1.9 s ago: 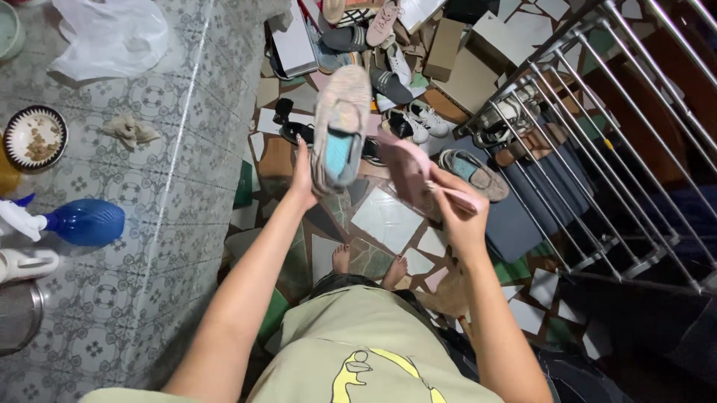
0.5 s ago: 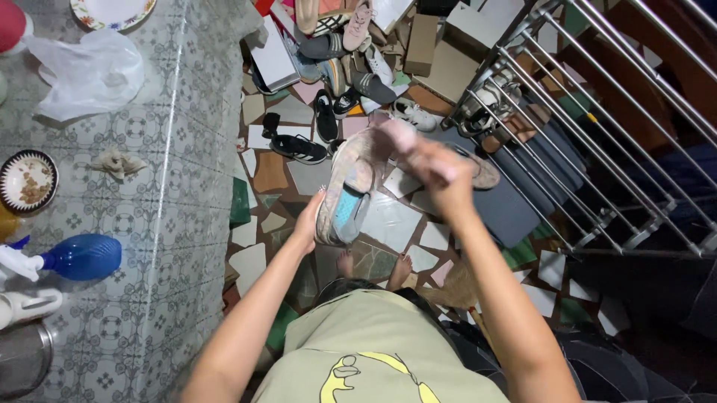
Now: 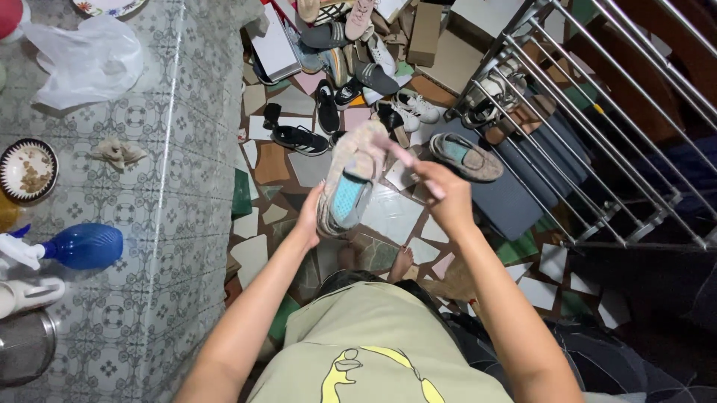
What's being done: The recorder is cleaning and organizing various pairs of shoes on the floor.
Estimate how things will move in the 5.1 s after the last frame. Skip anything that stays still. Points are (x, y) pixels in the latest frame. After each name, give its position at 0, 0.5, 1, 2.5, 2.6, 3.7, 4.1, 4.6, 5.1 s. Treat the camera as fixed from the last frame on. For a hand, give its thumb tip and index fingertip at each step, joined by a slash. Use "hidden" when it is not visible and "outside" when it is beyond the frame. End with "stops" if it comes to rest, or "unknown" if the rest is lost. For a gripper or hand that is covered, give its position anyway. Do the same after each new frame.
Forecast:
pastel slip-on shoe with turquoise insole: (352, 179) (373, 184) (380, 180) (361, 171) (361, 169) (366, 139) (357, 141) (364, 141) (358, 137)
pink cleaning brush: (403, 160) (408, 174) (427, 168) (424, 158) (450, 159) (393, 175) (404, 162) (442, 133) (421, 175)
left hand: (321, 183)/(346, 185) (338, 193)/(363, 197) (345, 199)/(376, 200) (347, 204)/(321, 149) (344, 200)/(311, 151) (336, 163)/(351, 164) (337, 158)/(352, 161) (329, 158)/(361, 158) (324, 155)/(346, 149)
right hand: (427, 190)/(409, 169) (378, 197)/(388, 173) (388, 187)/(392, 167) (439, 163)/(432, 139) (449, 151)/(447, 137) (390, 169)/(384, 155) (404, 171)/(392, 147) (452, 121)/(454, 100) (418, 173)/(416, 152)

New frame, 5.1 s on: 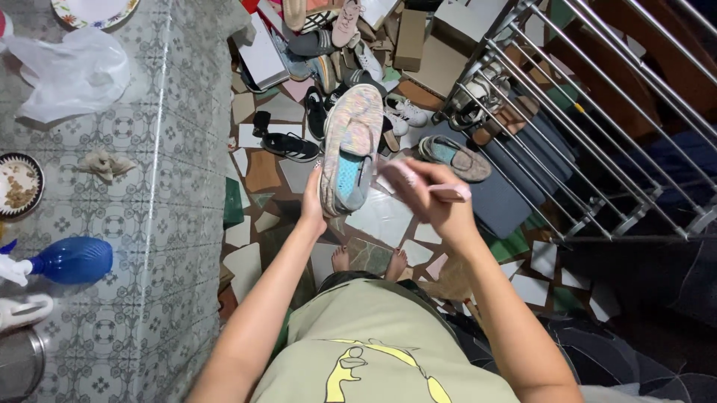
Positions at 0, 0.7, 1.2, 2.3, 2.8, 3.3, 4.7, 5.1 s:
pastel slip-on shoe with turquoise insole: (351, 150) (347, 140) (346, 116) (325, 91) (332, 106) (390, 151) (347, 165) (350, 162)
pink cleaning brush: (412, 186) (417, 177) (387, 188) (387, 162) (376, 188) hidden hidden hidden
left hand: (317, 167)/(339, 162) (319, 165)/(315, 156) (307, 158)/(298, 138) (284, 142)/(292, 119) (296, 148)/(295, 137) (332, 168)/(372, 160) (315, 188)/(352, 175) (313, 191)/(347, 176)
right hand: (410, 184)/(407, 164) (405, 171)/(400, 160) (398, 165)/(391, 156) (397, 157)/(391, 138) (382, 182)/(379, 174) (389, 129)/(394, 112) unknown

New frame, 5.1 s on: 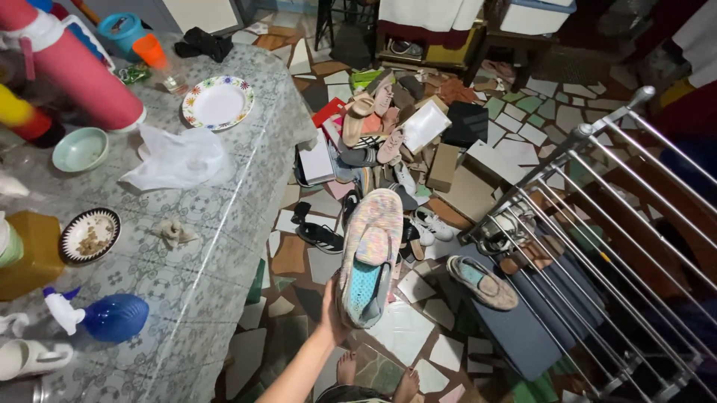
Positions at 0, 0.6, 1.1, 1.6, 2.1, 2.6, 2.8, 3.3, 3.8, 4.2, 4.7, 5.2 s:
pastel slip-on shoe with turquoise insole: (370, 257) (367, 220) (410, 230) (431, 228) (394, 224) (380, 235) (385, 246) (385, 273) (476, 298) (483, 312) (502, 287) (503, 289)
pink cleaning brush: hidden hidden hidden hidden (408, 277) (457, 269) (402, 267) (436, 335) (443, 363) (447, 373) (469, 333) (469, 333)
left hand: (332, 275)/(364, 269) (336, 244)/(360, 242) (366, 250)/(401, 247) (380, 237)/(407, 243) (358, 233)/(376, 237) (352, 251)/(342, 230) (359, 269)/(348, 230) (351, 286)/(340, 254) (418, 298)/(430, 319) (443, 317)/(438, 326) (460, 327)/(465, 308) (463, 315)/(463, 305)

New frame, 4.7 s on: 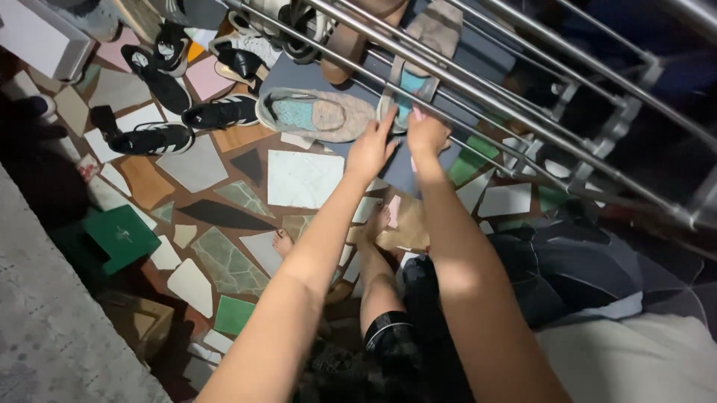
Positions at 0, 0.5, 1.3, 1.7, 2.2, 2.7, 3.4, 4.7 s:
pastel slip-on shoe with turquoise insole: (421, 67) (478, 97) hidden hidden hidden hidden hidden hidden
pastel slip-on shoe with turquoise insole: (317, 115) (317, 115) (317, 115) (261, 168) outside hidden outside outside
pink cleaning brush: (417, 137) (415, 139) (422, 200) (341, 162) (191, 273) (19, 393) (79, 318) outside
left hand: (397, 143)/(391, 107) (395, 115)/(390, 98) (274, 148)/(260, 96) (277, 202)/(253, 163) (45, 338)/outside outside outside outside
right hand: (409, 107)/(420, 97) (410, 107)/(416, 101) (426, 184)/(430, 172) (355, 167)/(358, 142) (206, 300)/(164, 282) outside/(6, 381) (64, 345)/(85, 320) outside

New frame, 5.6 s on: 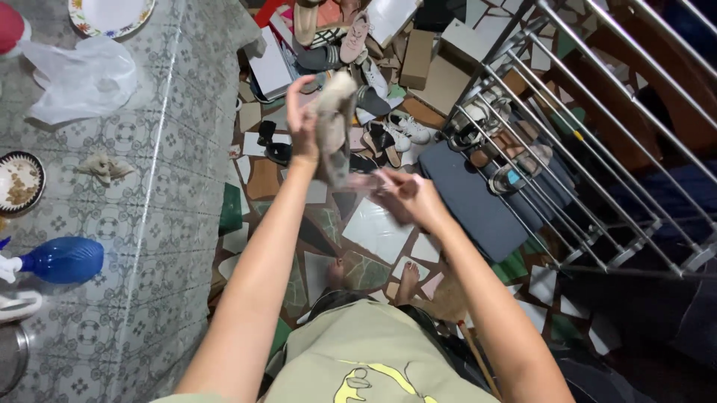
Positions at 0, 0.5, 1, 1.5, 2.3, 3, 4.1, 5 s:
pastel slip-on shoe with turquoise insole: (335, 129) (320, 122) (336, 127) (337, 122) (306, 122) (320, 148) (333, 155) (271, 138)
pink cleaning brush: (388, 191) (354, 173) (385, 185) (373, 185) (390, 187) (376, 176) (375, 189) (418, 154)
left hand: (300, 108)/(303, 76) (281, 96)/(301, 76) (315, 123)/(324, 90) (311, 123)/(305, 88) (273, 119)/(277, 83) (267, 139)/(296, 112) (327, 145)/(319, 122) (234, 149)/(239, 122)
right hand: (392, 189)/(389, 167) (362, 166)/(360, 157) (394, 150)/(389, 152) (389, 155)/(382, 157) (384, 184)/(387, 179) (361, 186)/(375, 184) (377, 168)/(371, 157) (431, 141)/(434, 128)

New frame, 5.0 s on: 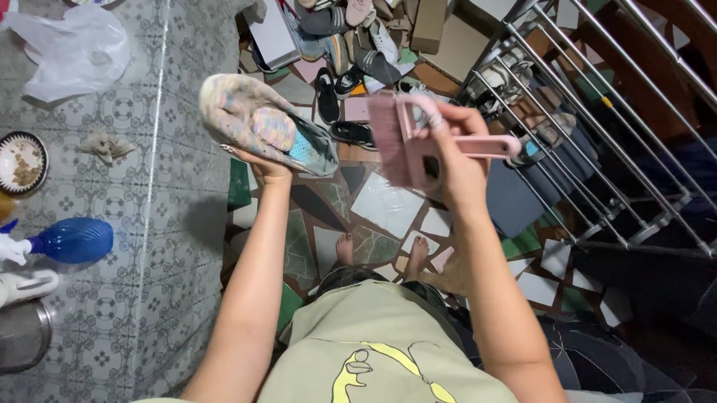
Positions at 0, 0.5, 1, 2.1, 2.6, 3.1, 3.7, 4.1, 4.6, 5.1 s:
pastel slip-on shoe with turquoise insole: (269, 128) (306, 133) (316, 128) (280, 125) (298, 140) (313, 146) (332, 158) (339, 184) (346, 184) (354, 188)
pink cleaning brush: (420, 141) (367, 178) (374, 158) (377, 156) (352, 167) (388, 148) (369, 153) (390, 147) (363, 176) (420, 125)
left hand: (232, 141)/(235, 113) (307, 121)/(288, 105) (326, 127)/(296, 97) (301, 127)/(286, 105) (307, 139)/(284, 113) (285, 134)/(301, 124) (306, 134)/(333, 138) (317, 149)/(347, 154) (318, 146)/(352, 155) (333, 145)/(362, 154)
right hand: (433, 127)/(437, 112) (360, 151)/(360, 151) (369, 148)/(366, 142) (377, 147)/(376, 140) (346, 150)/(342, 142) (369, 148)/(370, 147) (377, 149)/(375, 138) (383, 152)/(377, 137) (374, 158)/(373, 149) (410, 124)/(409, 114)

